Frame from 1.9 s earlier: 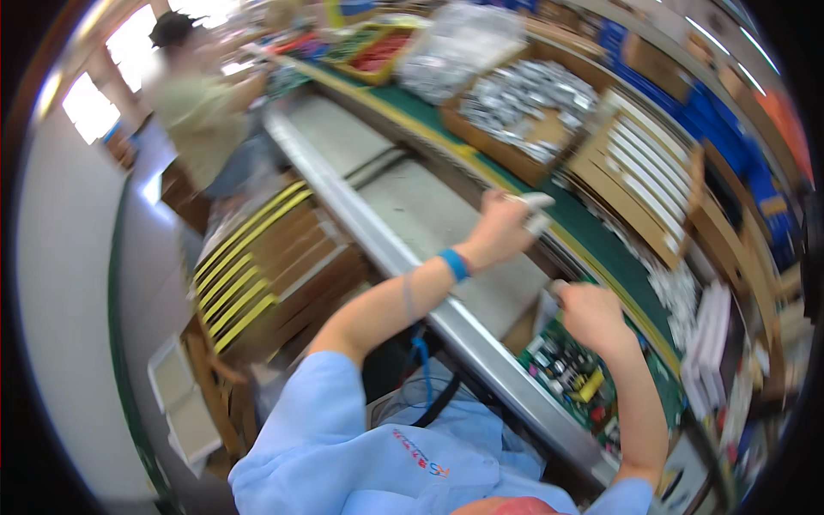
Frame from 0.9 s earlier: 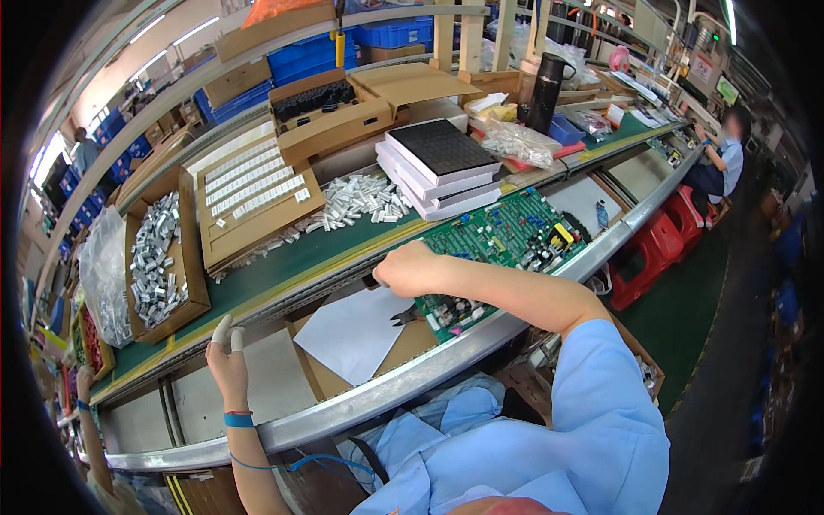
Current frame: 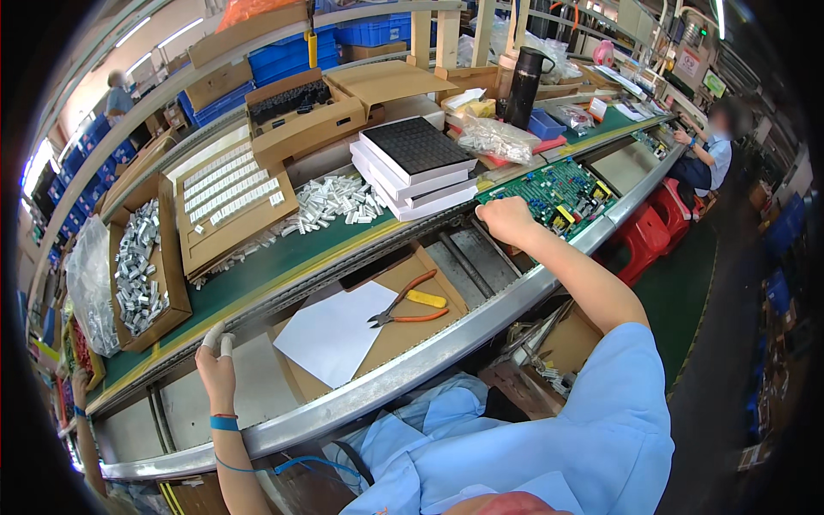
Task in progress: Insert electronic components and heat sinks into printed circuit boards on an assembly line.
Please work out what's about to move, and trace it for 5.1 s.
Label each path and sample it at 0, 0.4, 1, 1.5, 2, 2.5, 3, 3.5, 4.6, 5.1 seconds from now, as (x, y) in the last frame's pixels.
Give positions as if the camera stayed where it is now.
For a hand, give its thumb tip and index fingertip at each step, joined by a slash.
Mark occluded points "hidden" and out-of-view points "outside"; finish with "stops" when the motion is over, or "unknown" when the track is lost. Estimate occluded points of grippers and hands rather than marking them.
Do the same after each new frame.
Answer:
green circuit board with yellow transformer: (528, 214) (541, 206) (551, 200) stops
green circuit board with yellow transformer: (575, 193) (582, 185) (586, 182) (593, 176) stops
left hand: (226, 339)/(221, 324) (221, 338)/(216, 323) (232, 326)/(227, 308) (298, 316)/(305, 305) (302, 339)/(306, 330) stops
right hand: (490, 219)/(488, 219) (502, 209)/(501, 211) (511, 208)/(505, 207) (383, 293)/(380, 291) (371, 311)/(372, 306) (376, 310)/(377, 305) (379, 312)/(380, 305) stops

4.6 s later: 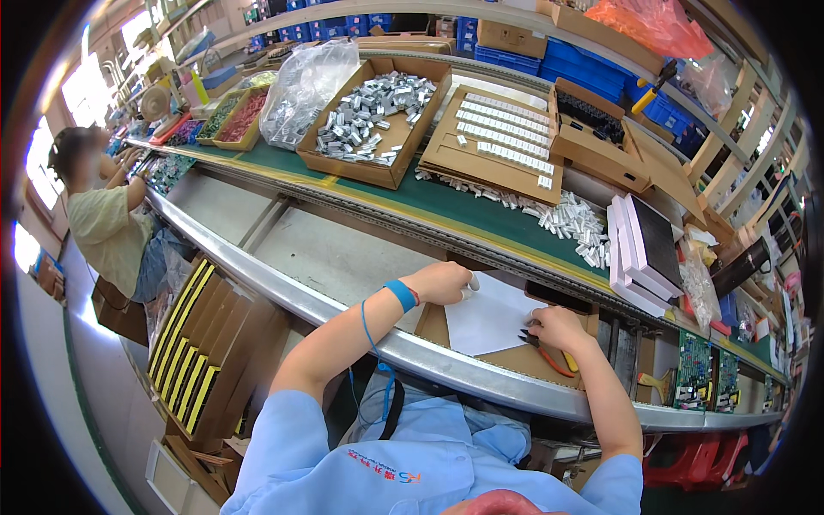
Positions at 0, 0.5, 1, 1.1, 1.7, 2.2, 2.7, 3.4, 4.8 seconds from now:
green circuit board with red capacitor: (174, 171) (174, 171) (174, 171) (174, 171) (272, 215) (257, 226) (314, 241) (460, 292) (502, 313)
green circuit board with red capacitor: (154, 167) (154, 167) (154, 167) (154, 167) (222, 204) (229, 201) (274, 208) (389, 249) (424, 270)
left hand: (460, 293)/(472, 289) (463, 294)/(471, 289) (480, 287)/(490, 282) (478, 280)/(489, 275) (243, 188)/(244, 177) (228, 201)/(230, 189) (261, 212)/(267, 197) (358, 258)/(376, 245) (421, 279)/(448, 259)
right hand: (532, 332)/(532, 323) (532, 333)/(537, 326) (538, 335)/(535, 325) (539, 336)/(536, 326) (538, 341)/(535, 331) (529, 337)/(531, 331) (561, 306)/(557, 292) (689, 285)/(693, 278) (683, 296)/(683, 281)

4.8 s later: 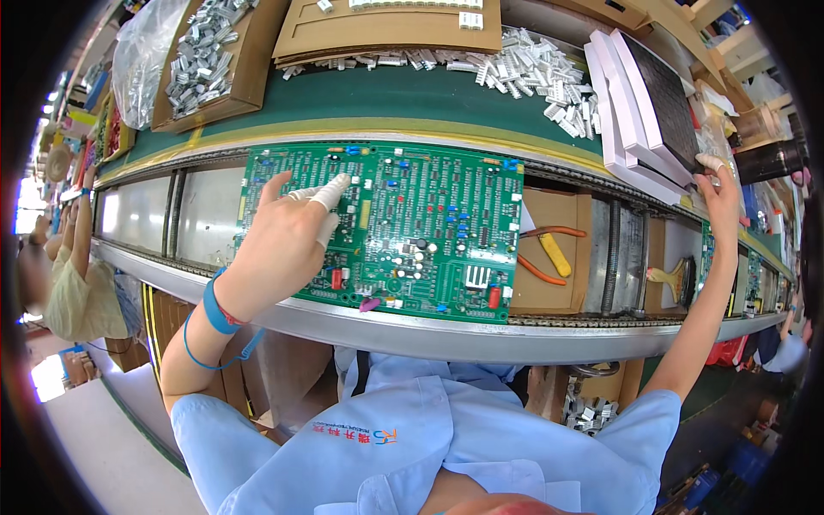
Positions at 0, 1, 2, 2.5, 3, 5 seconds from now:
green circuit board with red capacitor: (444, 229) (495, 237) stops
black block component: hidden (589, 219) (429, 258) hidden hidden hidden
left hand: (315, 223)/(342, 180) (468, 22)/(465, 13) unknown
right hand: (699, 176)/(699, 156) (592, 230)/(589, 192) (432, 275)/(425, 254) (483, 248)/(479, 218) (510, 230)/(515, 208) (290, 247)/(275, 231)

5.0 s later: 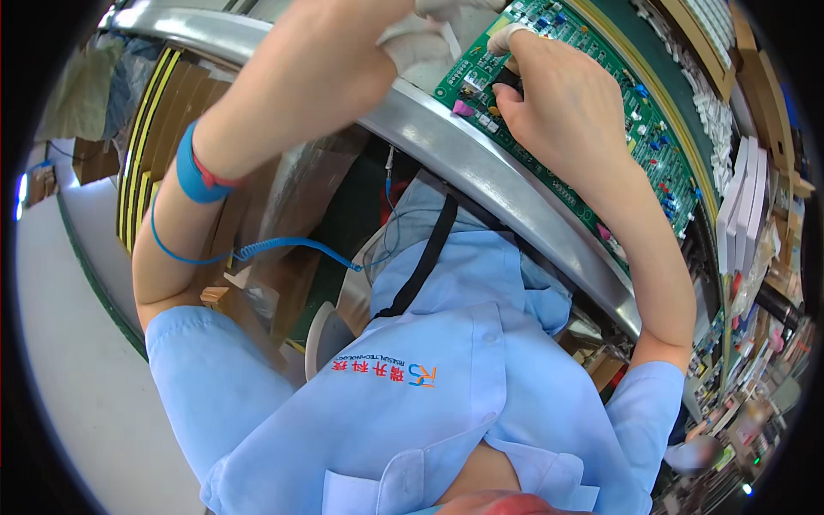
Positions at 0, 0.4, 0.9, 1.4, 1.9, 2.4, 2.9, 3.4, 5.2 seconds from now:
black block component: (509, 82) hidden hidden hidden (529, 98) stops
small white connector: (449, 39) (487, 90) (515, 135) (525, 144) (535, 153) stops
long white connector strip: hidden hidden hidden hidden (691, 114) (698, 153) (683, 163) (670, 147) (680, 164)
left hand: (435, 45)/outside (528, 133)/(600, 128) (510, 126)/(563, 103) (508, 148)/(568, 141) outside/(632, 1) (671, 71)/(696, 81) (675, 78)/(675, 74) (682, 86)/(685, 77) (670, 68)/(671, 61)
right hand: (511, 83)/(509, 53) (694, 85)/(695, 76) unknown

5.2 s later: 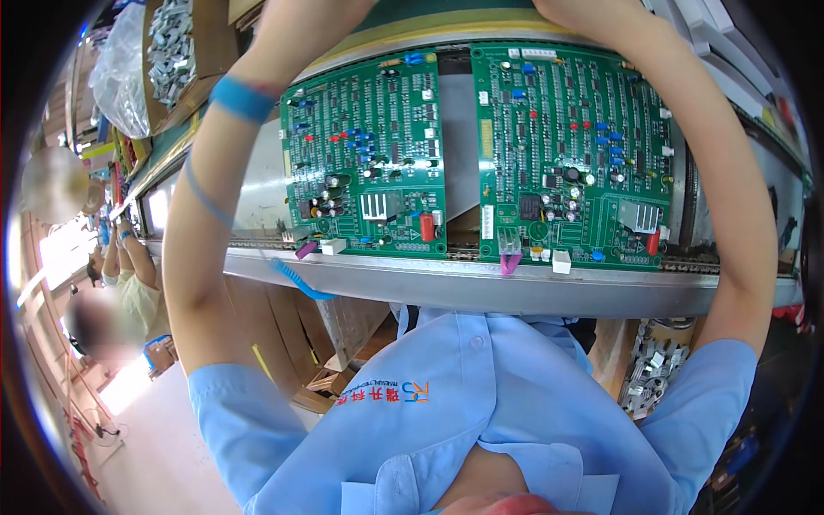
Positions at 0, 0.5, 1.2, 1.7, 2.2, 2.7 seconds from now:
white multi-pin connector: hidden hidden (270, 213) (273, 217) (285, 222) (301, 218)
long white connector strip: hidden hidden hidden outside outside (315, 68)
left hand: outside outside (271, 211)/(273, 195) (293, 216)/(289, 218) (291, 211)/(285, 211) (230, 84)/(242, 85)
right hand: outside outside outside outside outside (320, 64)/(325, 48)

